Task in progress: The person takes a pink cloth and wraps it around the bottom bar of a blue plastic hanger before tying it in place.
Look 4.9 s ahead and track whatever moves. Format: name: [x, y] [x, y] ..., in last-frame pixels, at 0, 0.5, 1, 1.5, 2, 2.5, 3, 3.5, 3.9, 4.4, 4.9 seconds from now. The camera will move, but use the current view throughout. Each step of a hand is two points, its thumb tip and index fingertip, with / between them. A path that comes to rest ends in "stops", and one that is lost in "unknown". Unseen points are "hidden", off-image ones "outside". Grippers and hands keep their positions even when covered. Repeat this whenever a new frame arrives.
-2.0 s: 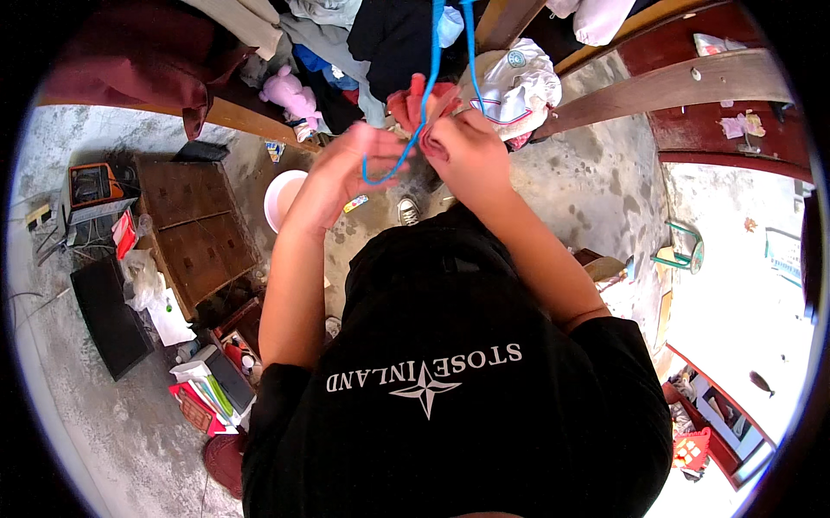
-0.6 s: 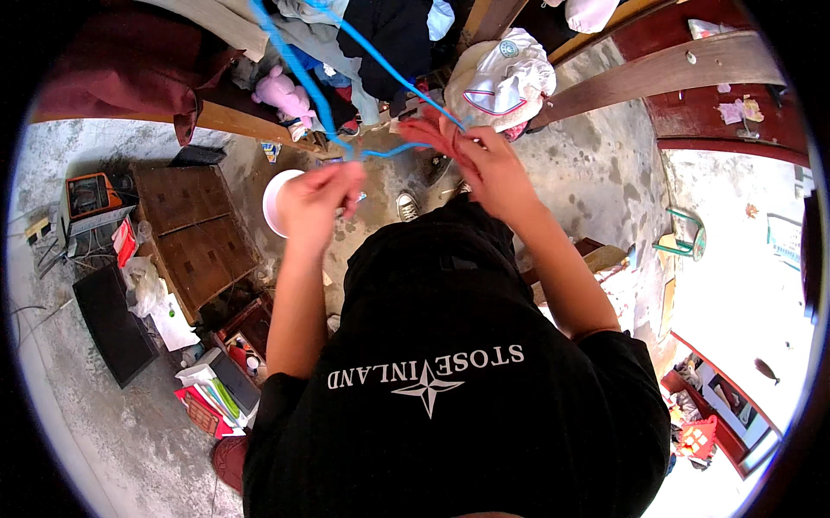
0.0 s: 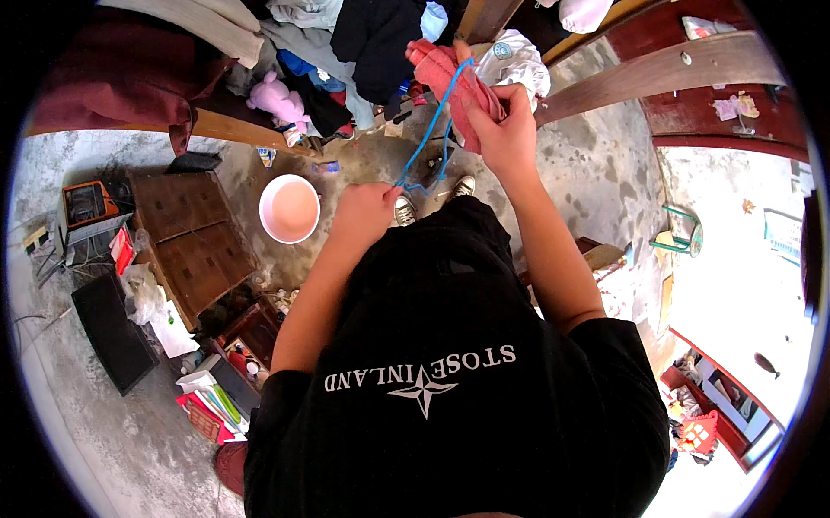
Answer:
blue plastic hanger: [434, 127] [367, 101] [329, 80] [405, 72] [436, 98] [429, 128] [432, 152] [428, 152] [440, 140] [439, 156] [439, 159]
pink cloth: [454, 88] [445, 145] [501, 162] [439, 131] [440, 145] [440, 98] [431, 113] [476, 64] [447, 117] [505, 71] [516, 76]
left hand: [400, 191]/[387, 200] [362, 173]/[360, 185] [346, 153]/[360, 159] [390, 143]/[406, 157] [390, 150]/[407, 167] [382, 167]/[360, 137] [382, 204]/[404, 190] [387, 209]/[382, 198] [401, 192]/[388, 173] [390, 200]/[378, 180] [380, 211]/[377, 182]
right hand: [470, 107]/[489, 100] [465, 155]/[471, 138] [510, 153]/[503, 142] [498, 121]/[458, 93] [457, 153]/[434, 99] [463, 105]/[440, 87] [467, 102]/[440, 88] [500, 70]/[478, 63] [476, 115]/[448, 103] [531, 74]/[509, 65] [529, 88]/[507, 80]

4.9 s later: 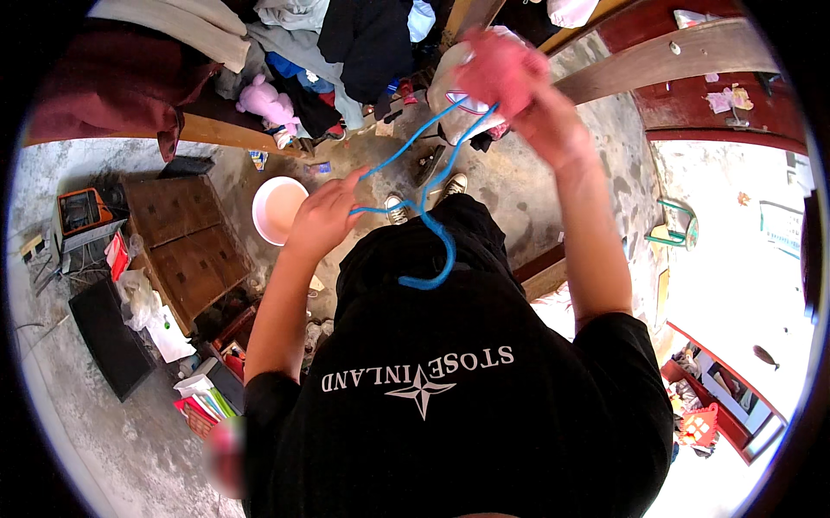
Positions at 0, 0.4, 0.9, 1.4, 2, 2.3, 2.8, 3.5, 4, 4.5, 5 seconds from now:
blue plastic hanger: [423, 158] [428, 149] [426, 149] [441, 123] [391, 82] [362, 97] [379, 89] [374, 98] [346, 112] [334, 149] [390, 215]
pink cloth: [498, 71] [436, 127] [450, 139] [415, 137] [411, 132] [471, 126] [405, 130] [393, 150] [444, 145] [441, 130] [455, 108]
left hand: [367, 212]/[363, 183] [380, 193]/[371, 165] [406, 198]/[411, 201] [409, 182]/[394, 165] [406, 156]/[395, 164] [362, 159]/[359, 185] [400, 153]/[396, 177] [374, 162]/[372, 189] [354, 172]/[343, 198] [366, 183]/[353, 197] [373, 207]/[354, 207]
right hand: [512, 83]/[490, 76] [467, 125]/[440, 115] [482, 158]/[449, 123] [426, 151]/[423, 121] [422, 166]/[422, 141] [475, 158]/[476, 130] [422, 169]/[417, 140] [426, 177]/[416, 146] [469, 163]/[461, 132] [478, 131]/[447, 122] [494, 111]/[467, 114]

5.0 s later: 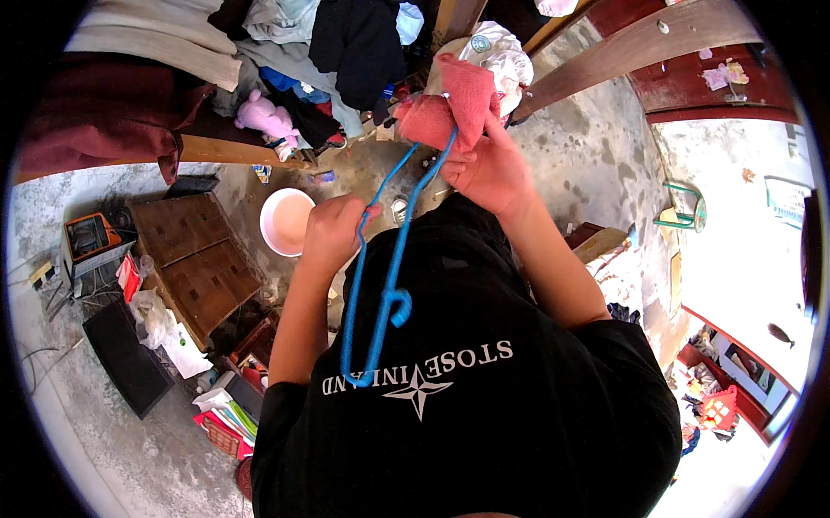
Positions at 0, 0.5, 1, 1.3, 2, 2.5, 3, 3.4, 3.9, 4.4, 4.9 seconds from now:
blue plastic hanger: [393, 220] [358, 174] [379, 210] [371, 214] [366, 189] [375, 185] [365, 141] [368, 129] [380, 125] [372, 116] [349, 128]
pink cloth: [449, 109] [454, 106] [464, 118] [445, 122] [450, 115] [420, 123] [341, 146] [413, 70] [370, 115] [386, 131] [421, 128]
left hand: [376, 213]/[357, 214] [371, 184]/[362, 183] [365, 199]/[355, 197] [351, 202]/[342, 197] [365, 196]/[363, 201] [383, 187]/[378, 179] [393, 151]/[390, 131] [393, 151]/[391, 156] [387, 147]/[387, 137] [355, 156]/[351, 148] [332, 164]/[325, 170]
right hand: [488, 108]/[461, 114] [504, 93]/[454, 90] [500, 85]/[440, 79] [490, 86]/[440, 83] [484, 80]/[436, 69] [447, 95]/[423, 93] [386, 104]/[340, 113] [445, 59]/[417, 58] [409, 88]/[371, 91] [422, 118]/[390, 122] [431, 127]/[423, 124]

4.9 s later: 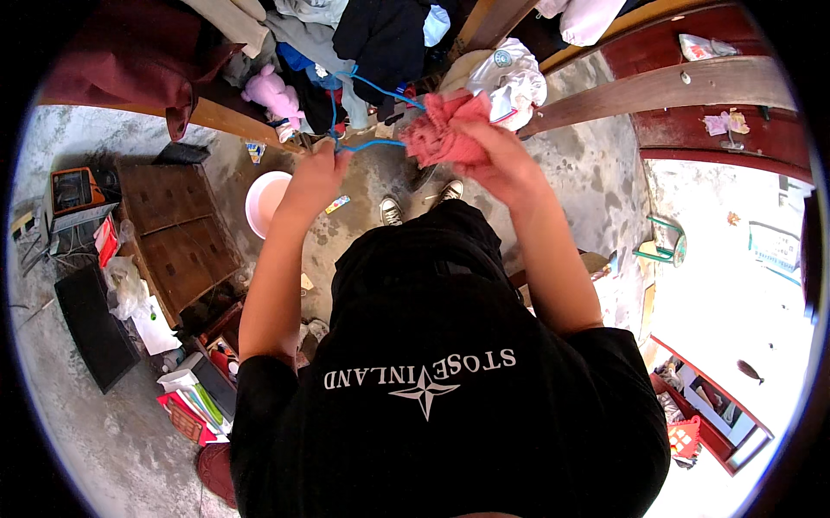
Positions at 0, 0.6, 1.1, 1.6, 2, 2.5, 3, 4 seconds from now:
blue plastic hanger: [370, 117] [347, 113] [381, 117] [418, 133] [426, 110] [409, 115] [429, 133] [418, 97]
pink cloth: [446, 128] [477, 116] [494, 150] [479, 153] [461, 121] [440, 136] [424, 142] [413, 176]
left hand: [342, 150]/[333, 155] [340, 163]/[341, 175] [345, 153]/[346, 161] [392, 170]/[402, 185] [392, 156]/[403, 171] [381, 162]/[386, 179] [394, 174]/[392, 174] [369, 178]/[369, 179]
right hand: [459, 129]/[446, 126] [490, 116]/[477, 100] [519, 115]/[480, 101] [501, 111]/[465, 103] [490, 132]/[460, 102] [444, 172]/[444, 120] [424, 171]/[435, 127] [424, 192]/[415, 162]

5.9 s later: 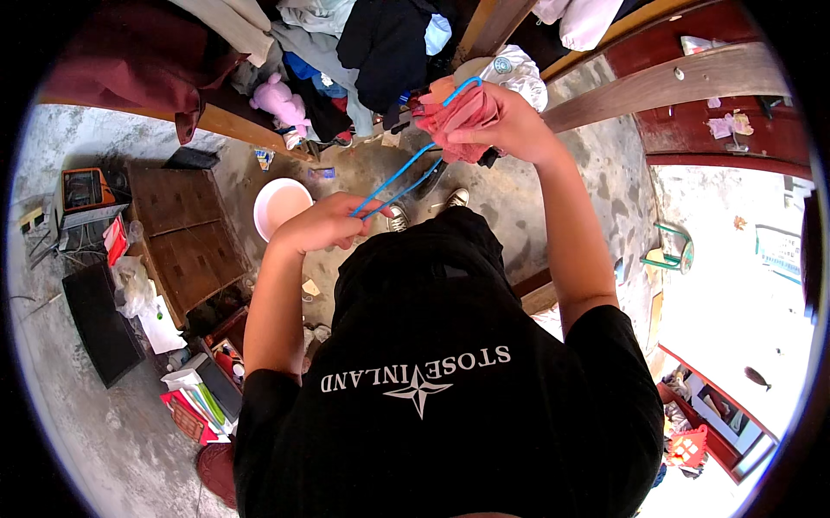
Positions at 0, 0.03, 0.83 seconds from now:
blue plastic hanger: [412, 166] [412, 163] [370, 100]
pink cloth: [458, 119] [458, 117] [437, 107]
left hand: [363, 227]/[387, 217] [366, 227]/[388, 216] [424, 177]/[438, 175]
right hand: [457, 138]/[453, 103] [455, 138]/[454, 104] [455, 86]/[437, 76]

